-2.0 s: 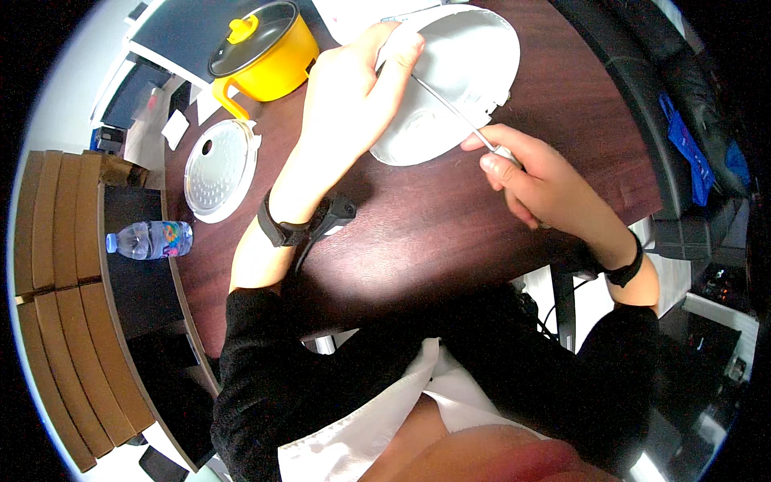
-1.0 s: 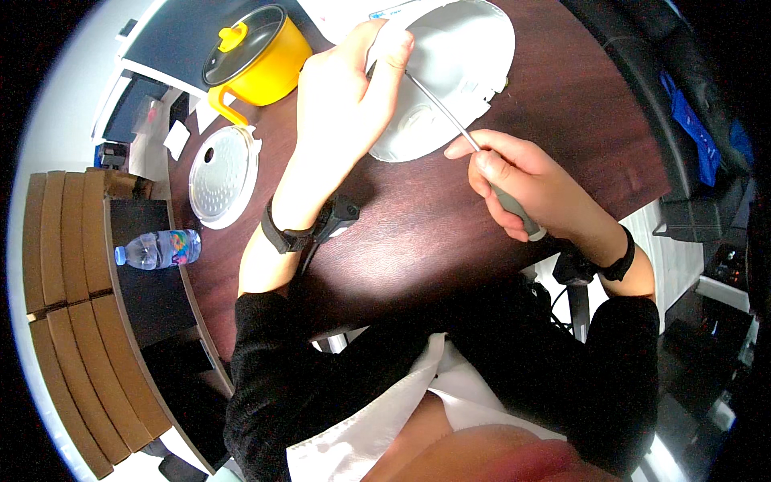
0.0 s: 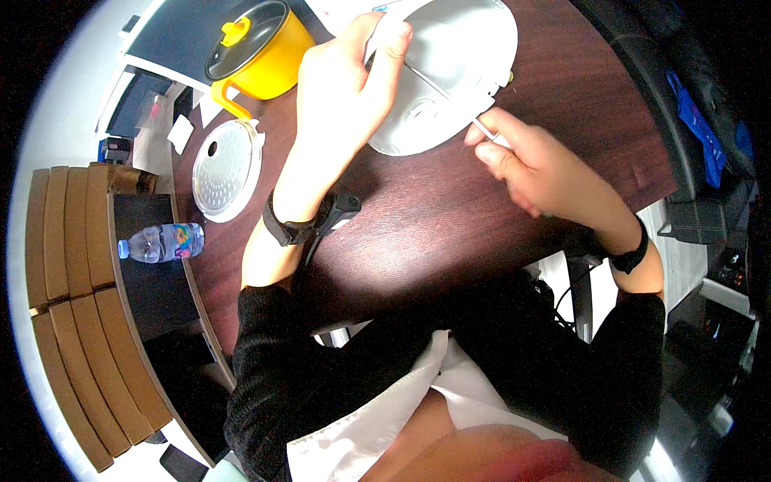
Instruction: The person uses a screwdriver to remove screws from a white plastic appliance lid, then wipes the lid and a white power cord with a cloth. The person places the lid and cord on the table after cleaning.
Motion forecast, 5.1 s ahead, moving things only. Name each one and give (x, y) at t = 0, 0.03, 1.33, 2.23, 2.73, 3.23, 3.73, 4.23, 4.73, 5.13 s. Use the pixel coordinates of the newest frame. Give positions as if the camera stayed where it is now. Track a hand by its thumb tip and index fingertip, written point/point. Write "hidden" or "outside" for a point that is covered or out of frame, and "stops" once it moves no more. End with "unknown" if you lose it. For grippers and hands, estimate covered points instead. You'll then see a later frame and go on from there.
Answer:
gray-handled screwdriver: (487, 130) (490, 124) (496, 113) (504, 105) (487, 120) (484, 117) (461, 162) (501, 99) (469, 153) (503, 90)
left hand: (408, 29)/(391, 24) (408, 30)/(390, 24) (400, 26)/(385, 21) (401, 25)/(383, 20) (397, 20)/(385, 20) stops
right hand: (484, 149)/(473, 148) (490, 143)/(480, 135) (493, 128)/(483, 114) (506, 118)/(500, 104) (484, 131)/(474, 117) (488, 130)/(479, 130) (464, 136)/(435, 162) (504, 113)/(508, 100) (461, 143)/(452, 155) (506, 109)/(513, 89)

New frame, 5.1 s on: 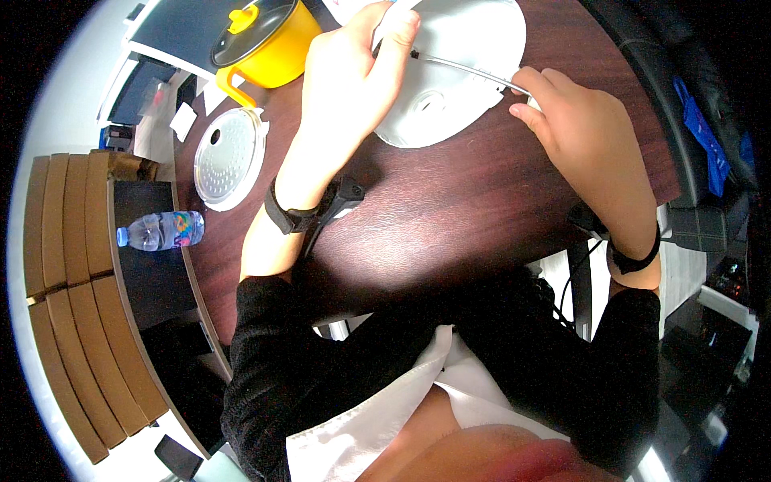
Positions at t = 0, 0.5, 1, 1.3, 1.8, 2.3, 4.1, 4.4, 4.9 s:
white plastic appliance lid: (449, 65) (448, 63) (448, 66) (448, 65) (454, 45) (467, 35) hidden (278, 74) (387, 86)
gray-handled screwdriver: (516, 88) (490, 145) (482, 148) (480, 148) (461, 73) (444, 51) (375, 88) (474, 77) (562, 89)
left hand: (408, 11)/(404, 19) (408, 6)/(406, 15) (406, 7)/(402, 18) (403, 9)/(401, 20) (417, 22)/(401, 37) (422, 24)/(414, 36) unknown
right hand: (518, 108)/(526, 88) (487, 137)/(474, 157) (478, 136)/(464, 158) (476, 139)/(465, 158) (425, 56)/(419, 75) (420, 58)/(434, 61) (371, 66)/(376, 74) outside/(469, 38) (540, 57)/(538, 60)

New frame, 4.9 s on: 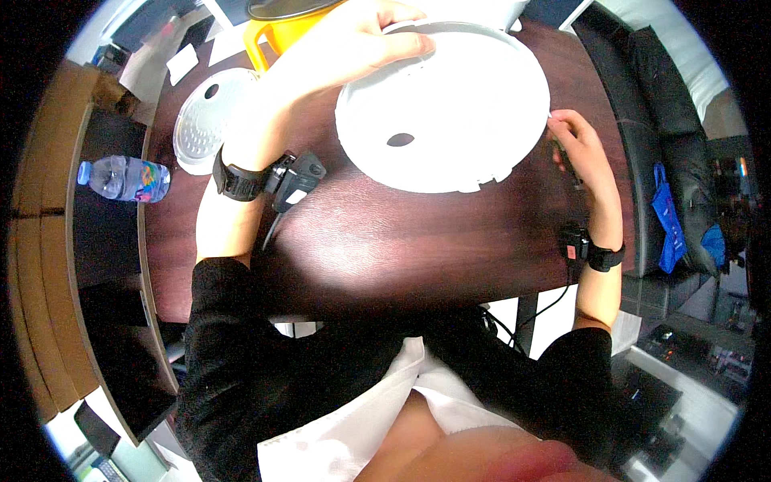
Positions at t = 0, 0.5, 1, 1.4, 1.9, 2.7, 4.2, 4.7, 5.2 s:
white plastic appliance lid: (442, 107) (460, 107) (467, 146) (430, 182) (453, 134) (477, 156) (508, 107) (512, 93) (604, 88)
gray-handled screwdriver: (564, 154) (591, 162) stops
white curved plastic handle: hidden hidden (495, 129) (486, 149) (501, 140) (515, 155) (567, 142) (636, 170) (633, 160)
left hand: (441, 47)/(442, 43) (427, 79)/(442, 41) (411, 96)/(441, 82) (299, 96)/(306, 80) (468, 58)/(467, 63) (515, 96)/(502, 89) (517, 92)/(507, 52) (511, 61)/(483, 35) (609, 33)/(599, 33)
right hand: (552, 121)/(547, 122) (589, 167)/(592, 152) (536, 100)/(519, 92) (472, 89)/(455, 138) (496, 101)/(480, 142) (515, 131)/(507, 167) (599, 101)/(565, 155) (689, 169)/(649, 173) (672, 172)/(651, 163)

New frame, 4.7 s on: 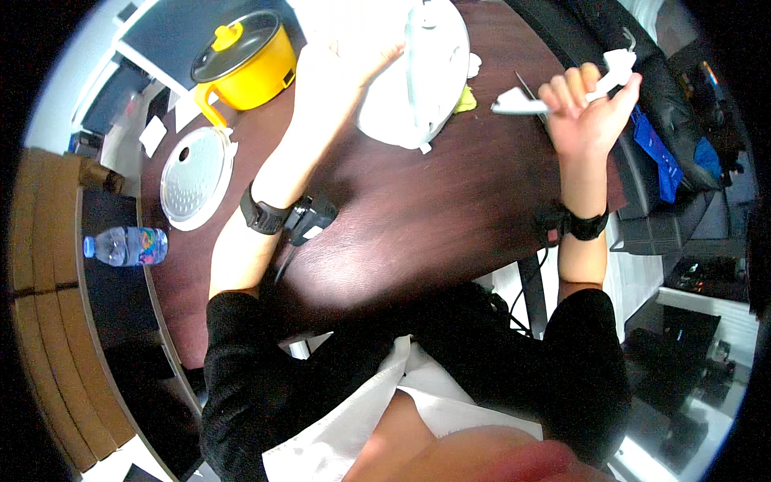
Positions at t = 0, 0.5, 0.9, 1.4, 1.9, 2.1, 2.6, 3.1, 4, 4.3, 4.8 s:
white plastic appliance lid: (413, 72) (528, 37) (512, 35) (496, 41) stops
white curved plastic handle: (576, 99) (583, 96) (582, 100) (571, 95) (566, 97) (562, 96) (484, 101) (446, 79) (469, 37) (415, 74) (403, 67)
yellow-green and white cloth: (464, 99) (464, 99) (464, 99) (464, 99) (454, 82) (452, 79) (448, 55) (370, 98) (283, 58) (336, 73) (347, 108)
left hand: (402, 45)/(380, 33) outside outside/(482, 3) (470, 23)/(460, 25) (430, 105)/(422, 71) (425, 107)/(421, 81) (400, 68)/(401, 41) (389, 52)/(390, 69) (291, 71)/(296, 64) (342, 34)/(342, 39) (359, 37)/(378, 74)
right hand: (630, 76)/(587, 95) (628, 94)/(601, 91) (618, 88)/(592, 95) (604, 74)/(578, 89) (598, 70)/(571, 87) (590, 65)/(565, 87) (471, 81)/(492, 120) (410, 93)/(437, 85) (454, 11)/(484, 56) (392, 69)/(444, 88) (391, 80)/(434, 81)

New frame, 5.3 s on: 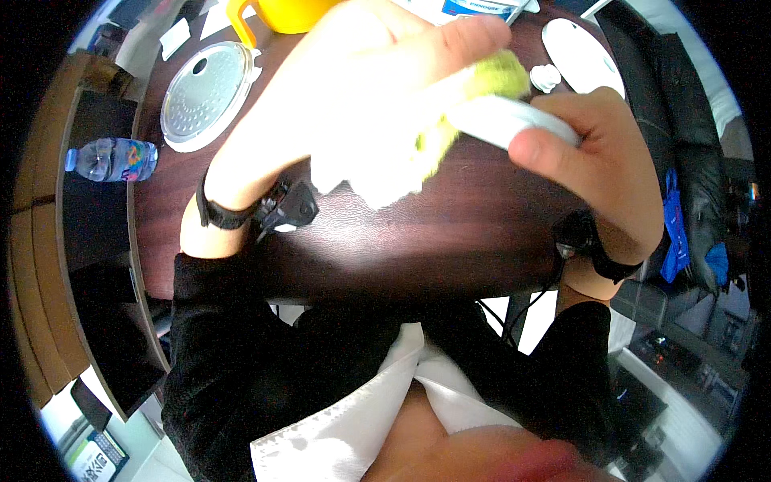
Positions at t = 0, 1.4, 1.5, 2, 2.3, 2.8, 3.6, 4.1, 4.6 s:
white curved plastic handle: (508, 122) (492, 76) (494, 76) (524, 38) (518, 99) (516, 61) (573, 41) (507, 70) (508, 97)
yellow-green and white cloth: (410, 139) (380, 89) (379, 91) (386, 2) (460, 51) outside (411, 25) (406, 97) (406, 83)
left hand: (475, 53)/(462, 61) (398, 60)/(429, 22) (399, 62)/(431, 24) outside (454, 74)/(492, 30) outside (378, 7)/outside (365, 54)/(370, 15) (367, 55)/(376, 32)
right hand: (509, 154)/(519, 159) (477, 89)/(509, 95) (477, 91)/(509, 97) (527, 33)/(547, 82) (496, 48)/(503, 94) (525, 50)/(524, 80) (594, 43)/(571, 66) (485, 88)/(503, 95) (483, 118)/(502, 103)

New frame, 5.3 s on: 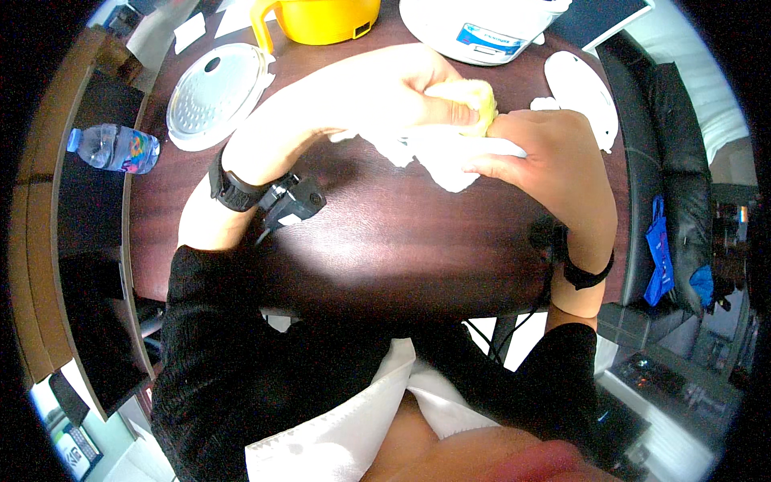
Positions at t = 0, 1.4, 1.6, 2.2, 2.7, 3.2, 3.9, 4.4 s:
white curved plastic handle: (488, 148) (520, 110) (521, 111) (544, 80) (497, 88) (557, 81) (478, 83) (468, 72)
yellow-green and white cloth: (443, 135) (453, 99) (460, 95) (444, 78) (456, 98) (449, 114) (445, 123) (473, 107)
left hand: (481, 103)/(470, 114) (465, 38)/(478, 21) (471, 41)/(482, 29) (435, 13)/(459, 19) (469, 49)/(485, 49) (473, 60)/(486, 40) (482, 67)/(485, 56) (448, 12)/(470, 13)
right hand: (472, 158)/(499, 144) (543, 67)/(501, 112) (545, 66)/(504, 113) (560, 50)/(527, 77) (495, 53)/(478, 80) (575, 47)/(546, 88) (486, 73)/(487, 75) (489, 74)/(475, 65)

